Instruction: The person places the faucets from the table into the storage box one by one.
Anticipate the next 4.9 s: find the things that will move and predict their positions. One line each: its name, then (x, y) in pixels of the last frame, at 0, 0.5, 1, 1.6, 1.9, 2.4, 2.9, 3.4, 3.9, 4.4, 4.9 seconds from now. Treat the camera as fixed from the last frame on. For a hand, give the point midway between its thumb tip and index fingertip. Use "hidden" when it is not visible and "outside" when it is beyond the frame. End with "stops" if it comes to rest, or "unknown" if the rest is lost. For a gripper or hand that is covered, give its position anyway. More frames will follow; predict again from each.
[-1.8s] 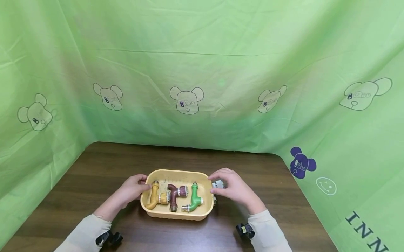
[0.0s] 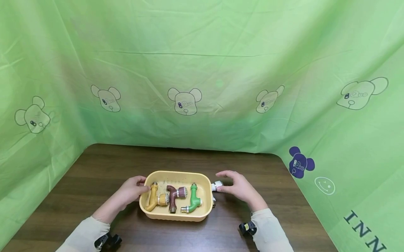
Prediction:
white plastic faucet: (215, 187) (215, 187) (215, 187) (215, 187) (215, 188) (215, 189) (216, 188) (217, 186) (218, 184) (220, 182) (221, 180)

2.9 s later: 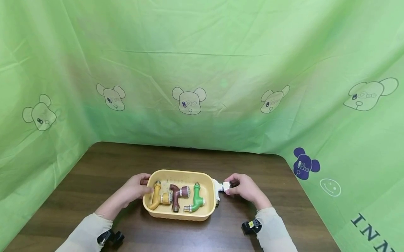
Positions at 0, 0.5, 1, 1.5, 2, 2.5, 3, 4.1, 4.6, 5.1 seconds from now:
white plastic faucet: (219, 188) (220, 186) (222, 184) (223, 182) (224, 180) (223, 178) (222, 177) (218, 175) (216, 173) (213, 175)
right hand: (236, 188) (237, 187) (239, 184) (241, 182) (242, 181) (242, 179) (241, 177) (237, 176) (235, 175) (232, 176)

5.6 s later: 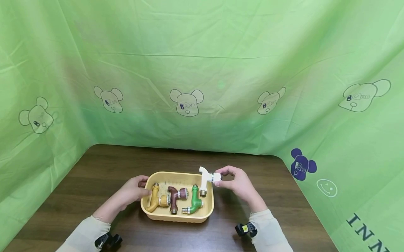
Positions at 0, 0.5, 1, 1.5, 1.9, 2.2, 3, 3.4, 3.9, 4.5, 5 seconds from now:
white plastic faucet: (208, 177) (204, 178) (201, 179) (199, 180) (197, 181) (197, 182) (194, 185) (194, 186) stops
right hand: (226, 179) (223, 179) (220, 180) (218, 182) (216, 183) (216, 183) (213, 186) (212, 186) stops

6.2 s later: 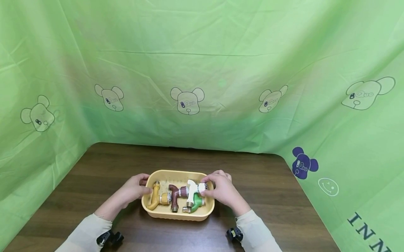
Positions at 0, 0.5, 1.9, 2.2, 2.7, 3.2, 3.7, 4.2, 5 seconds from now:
left hand: (163, 185) (163, 185) (163, 184) (163, 185) (163, 183) (163, 182) (161, 178) (160, 176) (158, 175)
right hand: (212, 188) (212, 188) (213, 185) (215, 183) (218, 181) (218, 179) (220, 176) (223, 174) (225, 172)

